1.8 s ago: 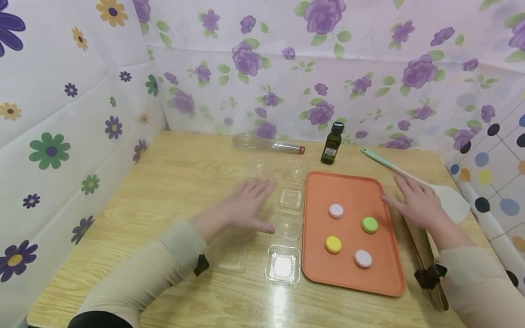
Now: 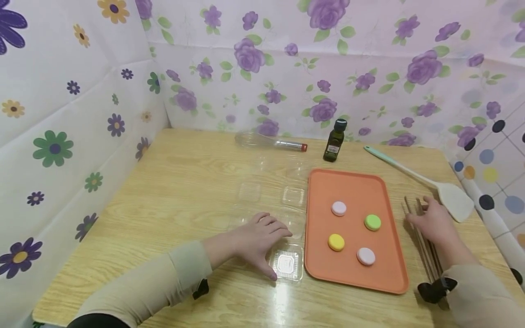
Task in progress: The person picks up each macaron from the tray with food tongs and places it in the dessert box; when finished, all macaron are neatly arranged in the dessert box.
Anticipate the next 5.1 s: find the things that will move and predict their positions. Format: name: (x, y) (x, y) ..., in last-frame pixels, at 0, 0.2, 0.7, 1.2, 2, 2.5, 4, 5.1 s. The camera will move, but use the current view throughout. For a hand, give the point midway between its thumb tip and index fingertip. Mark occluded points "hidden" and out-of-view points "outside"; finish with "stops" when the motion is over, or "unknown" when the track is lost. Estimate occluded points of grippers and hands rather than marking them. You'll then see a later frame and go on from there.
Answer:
metal food tongs: (427, 250) (427, 246) (424, 239) (424, 237) (434, 254) (436, 263) (377, 248) (350, 252)
pale lilac macaron: (366, 256) (366, 256) (366, 256) (366, 256) (366, 256) (366, 256) (318, 245) (290, 257)
right hand: (407, 204) (401, 202) (389, 200) (377, 210) (366, 240) (367, 252) (319, 245) (297, 256)

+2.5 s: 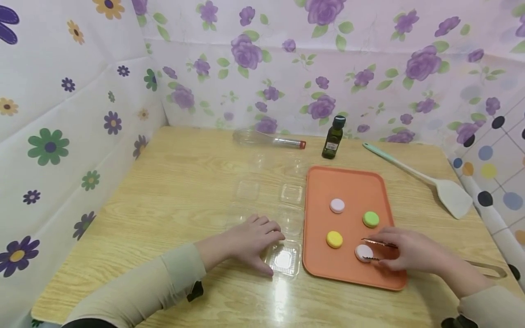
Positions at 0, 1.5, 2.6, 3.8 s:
metal food tongs: (433, 261) (375, 246) (347, 250) (348, 252)
pale lilac macaron: (364, 253) (315, 243) (289, 255) (287, 256)
right hand: (365, 250) (317, 242) (295, 254) (297, 252)

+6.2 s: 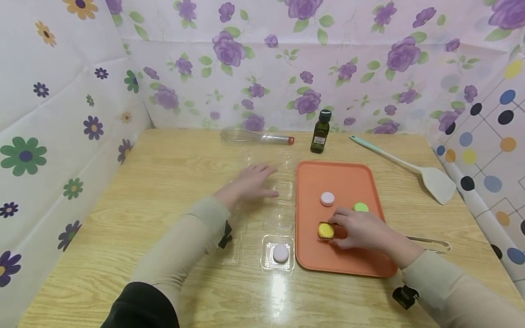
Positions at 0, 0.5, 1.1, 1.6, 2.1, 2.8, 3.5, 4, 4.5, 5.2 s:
metal food tongs: (385, 238) (376, 224) (353, 199) (336, 191) (331, 189) (331, 185) (337, 186) (363, 191) (381, 200) (386, 204)
yellow macaron: (326, 231) (318, 215) (300, 191) (289, 183) (284, 184) stops
right hand: (325, 232) (319, 216) (301, 194) (290, 185) (285, 188) (285, 188) (292, 181) (312, 185) (327, 193) (329, 200)

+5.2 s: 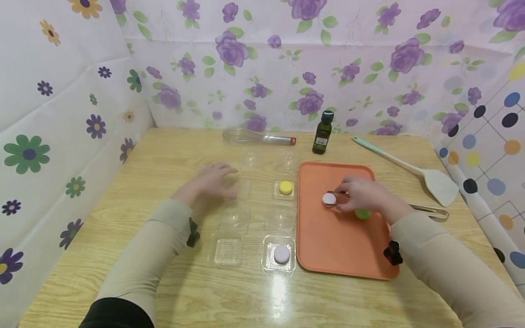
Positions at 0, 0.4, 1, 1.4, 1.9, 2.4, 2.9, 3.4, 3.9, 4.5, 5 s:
metal food tongs: (388, 206) (386, 208) (380, 201) (361, 192) (342, 186) (322, 178) (301, 181) (289, 184) (287, 183) (288, 183) (295, 182)
pale lilac macaron: (329, 200) (329, 199) (323, 191) (308, 180) (291, 175) (273, 172) (253, 176) (243, 183) stops
right hand: (331, 201) (330, 203) (325, 195) (311, 184) (296, 179) (278, 175) (260, 178) (251, 184) (250, 188) (250, 187) (256, 179)

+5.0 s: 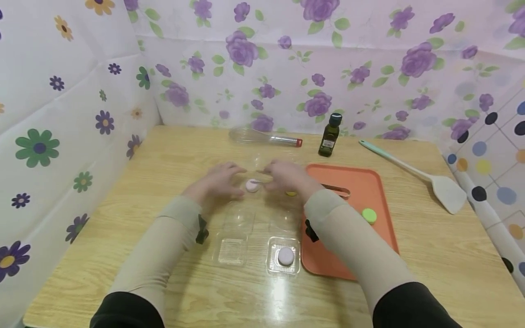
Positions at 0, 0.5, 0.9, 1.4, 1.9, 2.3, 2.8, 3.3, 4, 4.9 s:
metal food tongs: (302, 184) (324, 187) (357, 191) (392, 204) (413, 213) (437, 223) (445, 233) (441, 232) (394, 216) (349, 207)
green macaron: (369, 216) (369, 216) (369, 216) (369, 216) (369, 216) (369, 216) (369, 216) (368, 213) (331, 204) (292, 206)
left hand: (243, 181) (244, 181) (242, 181) (236, 192) (234, 210) (234, 232) (227, 247) (226, 248) (226, 254) (226, 248)
right hand: (263, 179) (282, 180) (310, 181) (340, 191) (366, 200) (374, 206) (379, 216) (374, 218) (338, 207) (301, 207)

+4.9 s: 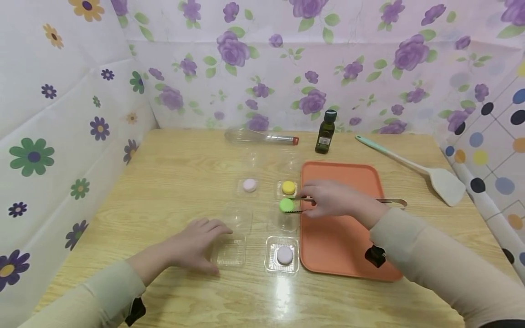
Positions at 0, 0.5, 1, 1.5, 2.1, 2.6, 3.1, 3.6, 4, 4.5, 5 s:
metal food tongs: (345, 204) (325, 212) (302, 224) (286, 233) (284, 237) (285, 237) (307, 223) (347, 215) (378, 213) (413, 217) (431, 221)
green macaron: (287, 205) (267, 218) (246, 236) (233, 248) stops
left hand: (223, 249) (223, 246) (224, 246) (224, 246) (224, 247) (224, 247) (227, 246) (238, 230) (258, 212) (266, 209) (267, 210)
right hand: (297, 205) (279, 217) (259, 233) (245, 245) (245, 247) (246, 246) (261, 225) (298, 208) (331, 202) (370, 196) (391, 196)

